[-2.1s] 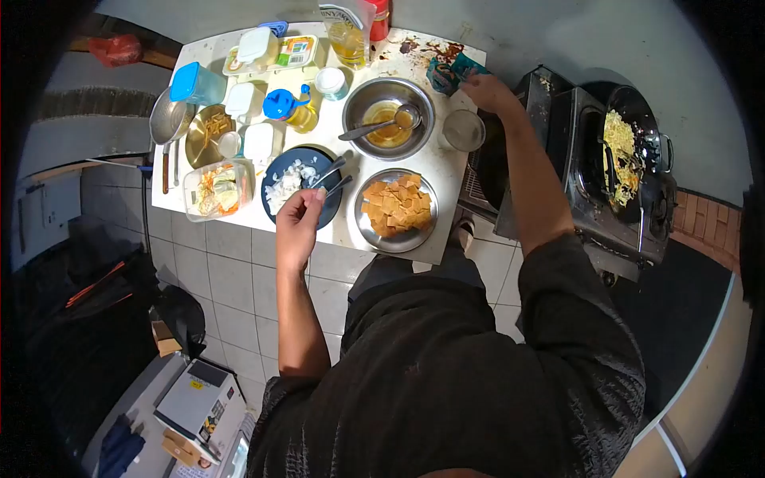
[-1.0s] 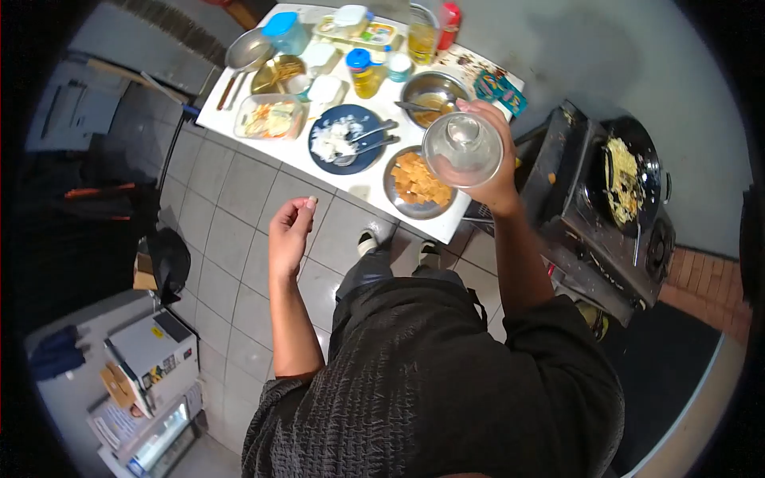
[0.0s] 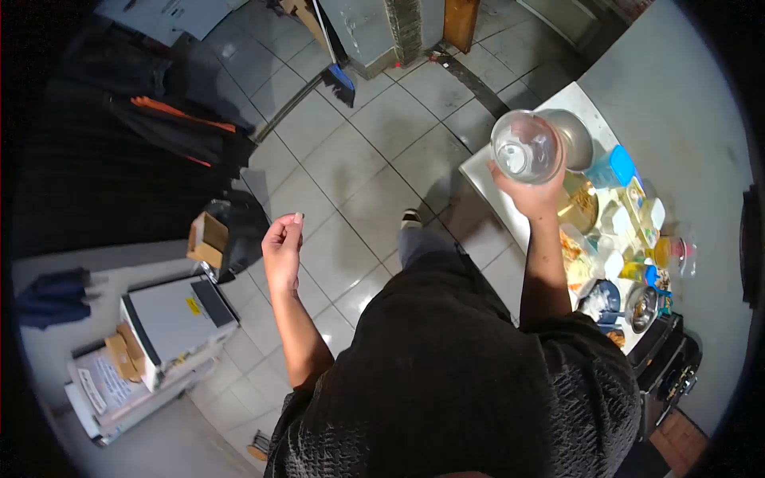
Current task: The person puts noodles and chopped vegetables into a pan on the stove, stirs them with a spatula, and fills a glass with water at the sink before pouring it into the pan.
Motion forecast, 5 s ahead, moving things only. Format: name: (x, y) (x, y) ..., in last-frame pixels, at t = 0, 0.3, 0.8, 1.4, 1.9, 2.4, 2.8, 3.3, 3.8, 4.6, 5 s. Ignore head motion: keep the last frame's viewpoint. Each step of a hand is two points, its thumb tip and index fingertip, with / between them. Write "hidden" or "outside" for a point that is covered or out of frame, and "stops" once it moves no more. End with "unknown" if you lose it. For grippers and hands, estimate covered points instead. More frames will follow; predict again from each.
clear drinking glass: (525, 147) (503, 30) (529, 16) outside outside outside outside outside outside outside outside
left hand: (298, 216)/(302, 220) (290, 50)/(302, 62) outside outside outside outside outside outside outside stops
right hand: (492, 172)/(537, 120) (461, 24)/outside outside outside outside outside unknown

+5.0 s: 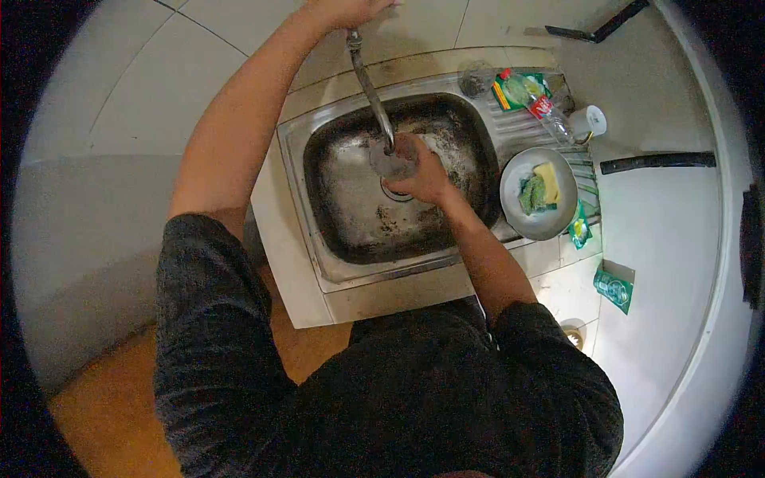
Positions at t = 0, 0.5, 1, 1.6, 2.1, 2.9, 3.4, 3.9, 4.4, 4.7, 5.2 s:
clear drinking glass: (393, 158) (394, 160) (393, 163) (394, 158) (396, 160) (398, 161) (413, 162) (430, 173) (502, 243) (545, 377) outside
chrome faucet knob: hidden hidden hidden hidden hidden hidden (350, 6) (345, 8) (348, 18) (432, 308) outside
left hand: (396, 1)/outside (396, 1)/outside outside outside outside (393, 8)/(388, 1) (349, 14)/(352, 10) (351, 32)/(331, 25) (352, 20)/(326, 17) (500, 104)/(427, 98) (515, 476)/(512, 475)
right hand: (387, 184)/(399, 138) (387, 186)/(399, 142) (385, 186)/(398, 143) (385, 183)/(399, 139) (387, 185)/(403, 141) (391, 184)/(406, 143) (403, 183)/(420, 142) (418, 196)/(444, 152) (470, 259)/(526, 221) (515, 380)/(574, 367) outside

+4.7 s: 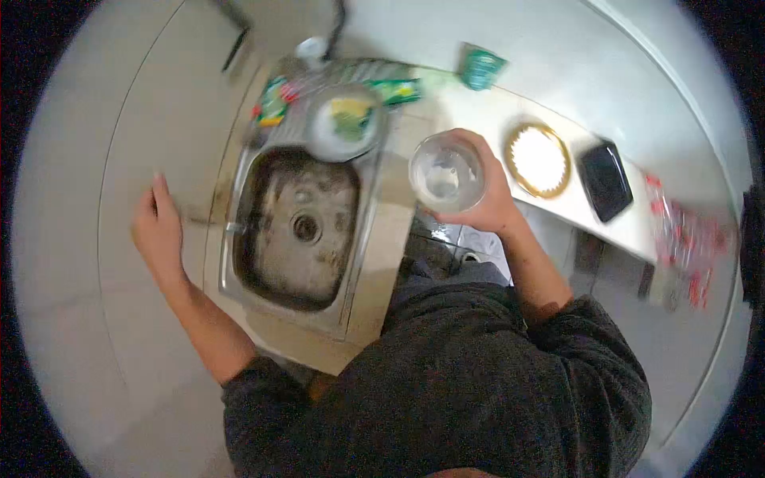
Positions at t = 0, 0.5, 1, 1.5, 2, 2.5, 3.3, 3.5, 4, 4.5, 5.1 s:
clear drinking glass: (447, 174) (658, 330) (652, 409) (618, 454) outside outside outside outside outside outside outside
chrome faucet knob: (207, 255) (651, 380) hidden hidden hidden hidden hidden hidden hidden hidden hidden
left hand: (161, 175)/(163, 204) (647, 263)/(642, 267) (671, 342)/(669, 339) (648, 416)/(643, 412) (598, 476)/(597, 473) outside outside outside outside outside outside
right hand: (433, 213)/(450, 134) (644, 341)/(671, 319) (652, 400)/(657, 409) (625, 443)/(613, 461) outside outside outside outside outside outside outside

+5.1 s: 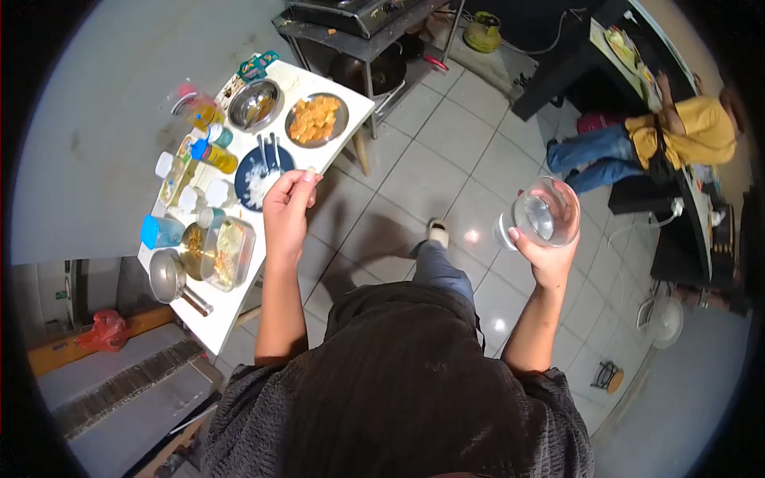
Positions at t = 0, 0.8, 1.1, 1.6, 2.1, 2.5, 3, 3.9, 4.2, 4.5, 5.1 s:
clear drinking glass: (540, 215) outside outside outside outside outside outside outside outside outside outside
left hand: (310, 174)/(318, 178) outside/(312, 2) outside outside outside outside outside outside outside outside outside
right hand: (513, 233)/(555, 183) outside outside outside outside outside outside outside outside outside outside

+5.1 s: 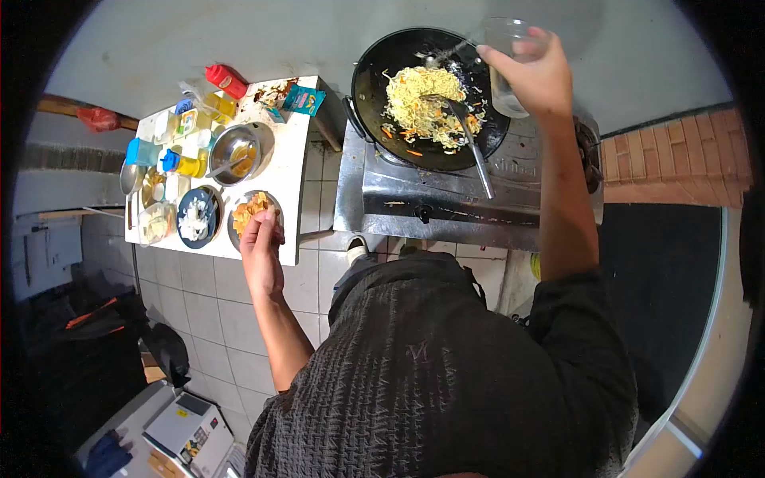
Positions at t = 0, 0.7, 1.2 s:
clear drinking glass: (509, 62) (254, 145) (260, 162)
left hand: (267, 213)/(274, 215) (175, 263)/(182, 263) (171, 272)/(175, 271)
right hand: (483, 53)/(534, 36) (241, 162)/(262, 124) (257, 184)/(274, 141)

